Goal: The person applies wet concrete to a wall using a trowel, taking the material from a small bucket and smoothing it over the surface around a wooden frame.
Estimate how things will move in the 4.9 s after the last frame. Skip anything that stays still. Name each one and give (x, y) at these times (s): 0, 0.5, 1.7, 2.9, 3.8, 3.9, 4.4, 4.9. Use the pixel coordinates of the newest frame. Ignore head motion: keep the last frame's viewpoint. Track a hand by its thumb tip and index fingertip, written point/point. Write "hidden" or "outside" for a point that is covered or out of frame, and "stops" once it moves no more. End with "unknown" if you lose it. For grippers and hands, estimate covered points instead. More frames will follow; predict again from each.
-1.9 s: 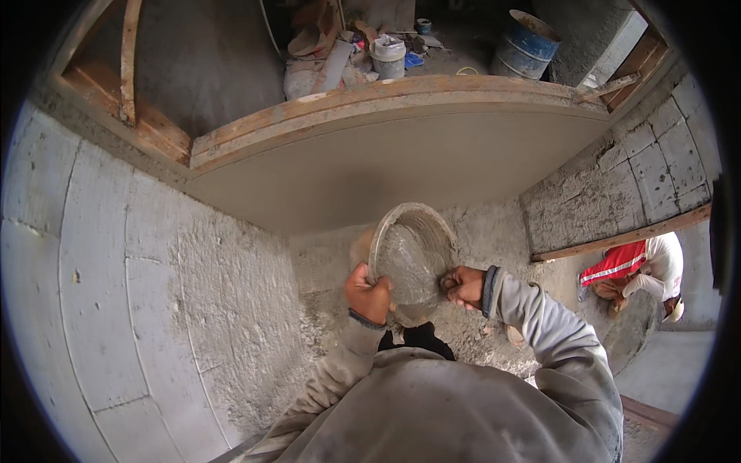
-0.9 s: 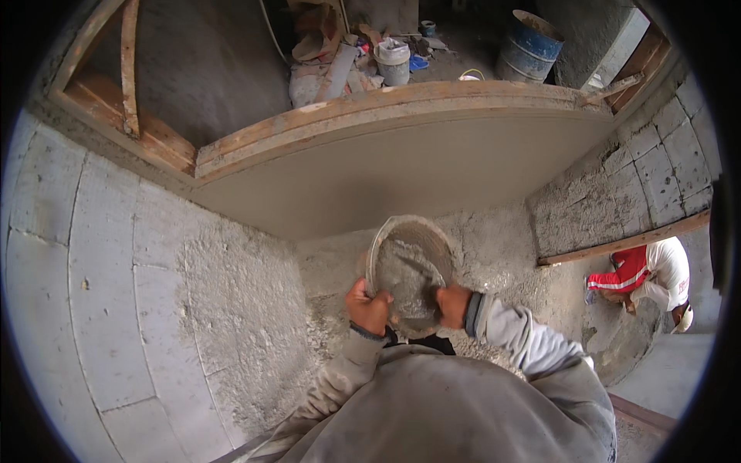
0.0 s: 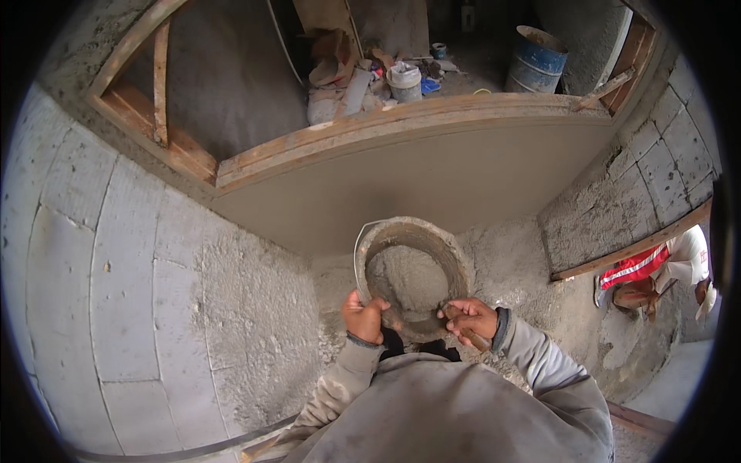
small mortar-coated bucket: (412, 275) (392, 273) (345, 270) (317, 243) (357, 270) (357, 268) (322, 282) (298, 275)
wooden-handled trowel: (438, 310) (466, 281) (355, 302) hidden (362, 307) (370, 306) (633, 195) outside
left hand: (383, 302)/(379, 284) (364, 280)/(364, 275) (316, 274)/(315, 251) (288, 263)/(289, 262) (321, 274)/(319, 253) (321, 273)/(319, 258) (291, 283)/(282, 283) (258, 279)/(258, 279)
right hand: (450, 325)/(441, 317) (476, 320)/(461, 301) (357, 316)/(358, 314) unknown

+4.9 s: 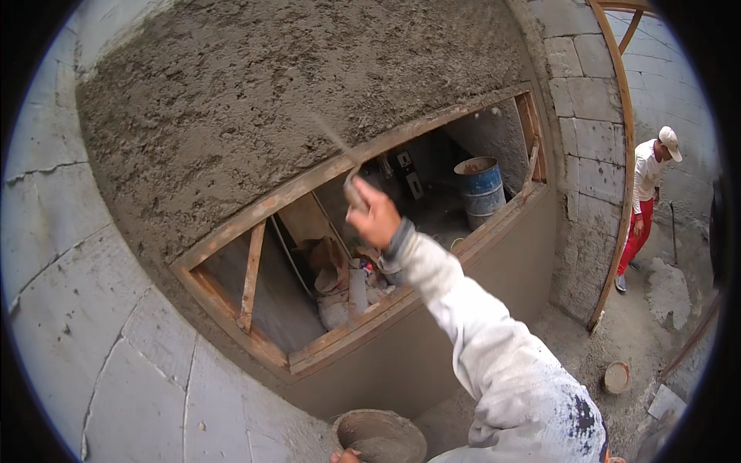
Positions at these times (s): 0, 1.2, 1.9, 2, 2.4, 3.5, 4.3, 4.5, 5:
small mortar-coated bucket: (381, 439) (400, 418) (372, 452) (382, 442) (417, 414) hidden (436, 382) (451, 350) (465, 334)
wooden-handled trowel: (351, 160) (482, 318) (417, 136) (430, 347) (443, 434) (577, 18) (468, 375) (476, 373) (471, 368)
left hand: (343, 454)/(343, 454) (371, 434)/(369, 435) outside (361, 452)/(350, 445) (401, 420)/(397, 422) (368, 460)/outside (416, 399)/(404, 387) (437, 369)/(434, 368) (446, 362)/(442, 360)
right hand: (352, 210)/(357, 177) (522, 343)/(489, 329) (449, 176)/(430, 148) (467, 361)/(445, 346) (453, 437)/(443, 436) (550, 23)/(562, 19) (486, 372)/(473, 372) (498, 375)/(486, 373) (504, 370)/(477, 373)

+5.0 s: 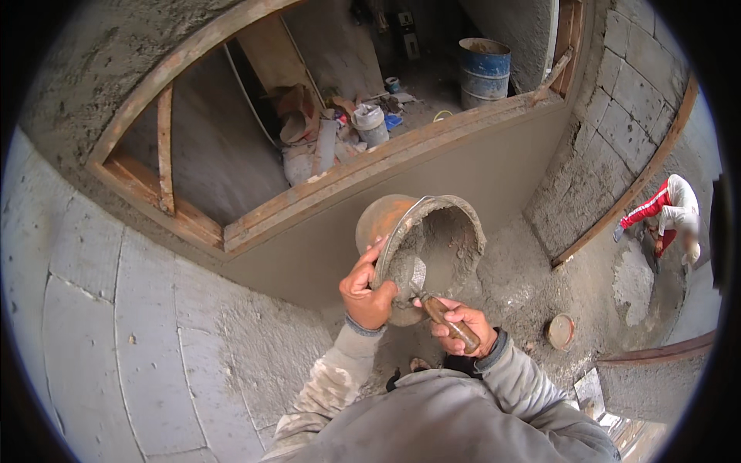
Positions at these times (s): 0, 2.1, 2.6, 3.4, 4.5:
small mortar-coated bucket: (420, 252) (366, 310) (414, 317) (397, 284) (331, 310)
wooden-handled trowel: (417, 294) (434, 300) (454, 330) (443, 315) (362, 245)
left hand: (388, 282)/(383, 279) (358, 320)/(347, 303) (407, 320)/(406, 319) (364, 298)/(356, 286) (308, 333)/(295, 321)
right hand: (454, 314)/(423, 302) (464, 314)/(461, 304) (462, 339)/(455, 333) (493, 335)/(459, 320) (409, 276)/(374, 249)

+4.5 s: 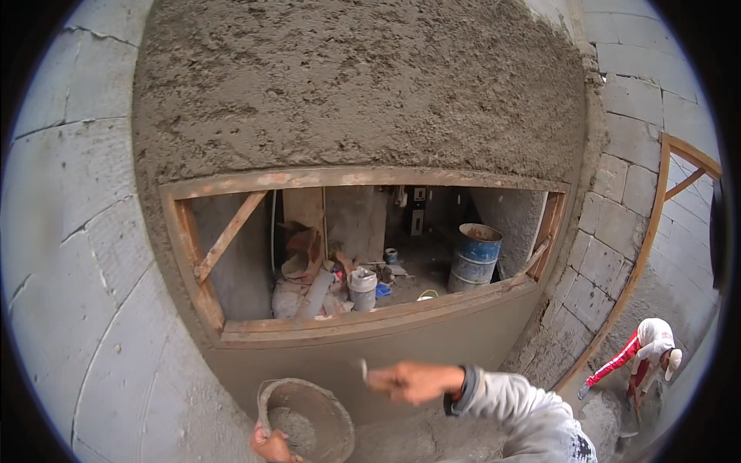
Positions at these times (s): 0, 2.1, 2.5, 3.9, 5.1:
small mortar-coated bucket: (306, 421) (305, 420) (348, 401) (310, 409) (283, 408)
wooden-handled trowel: (361, 370) (410, 338) (369, 401) (456, 337) (308, 411)
left hand: (279, 433)/(270, 420) (280, 431)/(271, 422) (310, 406)/(311, 394) (277, 418)/(267, 407) (247, 414)/(244, 395)
right hand: (393, 397)/(368, 376) (449, 361)/(426, 340) (387, 444)/(378, 424) (485, 387)/(461, 348) (317, 438)/(309, 415)

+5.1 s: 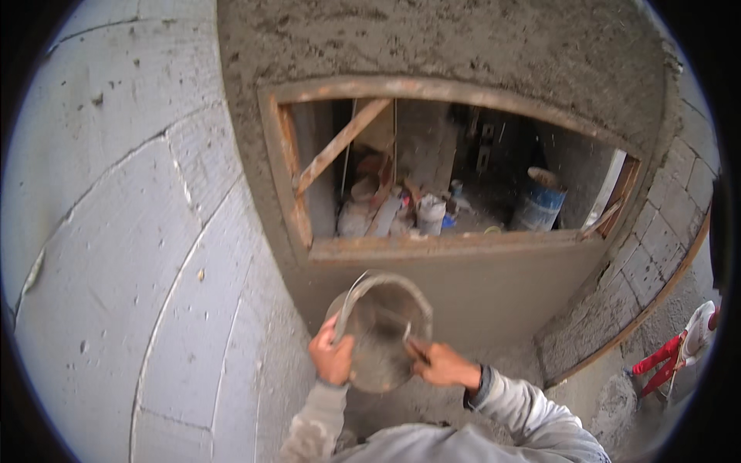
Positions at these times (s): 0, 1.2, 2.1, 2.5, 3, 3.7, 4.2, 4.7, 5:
small mortar-coated bucket: (381, 331) (433, 281) (327, 335) (389, 350) (535, 347) (416, 420) (364, 440) (395, 416) (446, 379)
wooden-handled trowel: (405, 333) (427, 320) outside (448, 360) (518, 391) hidden (548, 310) outside outside
left hand: (340, 340)/(338, 319) (386, 295)/(385, 290) (304, 371)/(306, 374) (382, 357)/(378, 358) (524, 344)/(514, 354) (382, 443)/(373, 442) (327, 460)/(323, 460) (378, 410)/(365, 408) (428, 375)/(422, 378)
right hand: (413, 362)/(405, 338) (470, 339)/(432, 329) (595, 18)/outside (477, 381)/(463, 363) (546, 388)/(542, 401) unknown

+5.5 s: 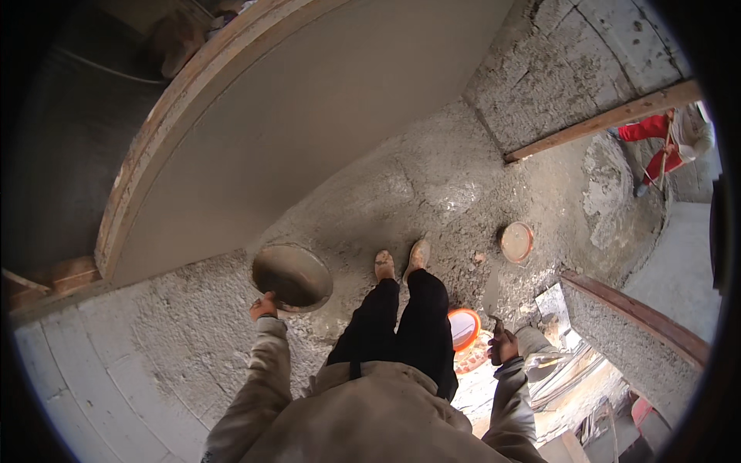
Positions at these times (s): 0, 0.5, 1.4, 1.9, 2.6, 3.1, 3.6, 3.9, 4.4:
small mortar-coated bucket: (292, 277) (319, 288) (309, 252) (309, 243) (321, 229) (322, 226) (316, 234) (314, 233) (308, 240)
wooden-handled trowel: (496, 315) (391, 225) (387, 226) (412, 219) (406, 205) (433, 192) (463, 198) (418, 159) (441, 139)
left hand: (271, 292)/(267, 301) (296, 303)/(295, 308) (292, 267)/(293, 266) (291, 253)/(291, 254) (299, 235)/(299, 237) (300, 231)/(300, 232) (295, 235)/(294, 235) (292, 236)/(292, 237) (288, 248)/(287, 251)
right hand: (498, 325)/(494, 332) (404, 237)/(408, 234) (392, 233)/(393, 226) (408, 222)/(411, 219) (415, 216)/(420, 213) (436, 203)/(440, 201) (453, 199)/(452, 199) (424, 172)/(424, 174) (439, 149)/(439, 151)

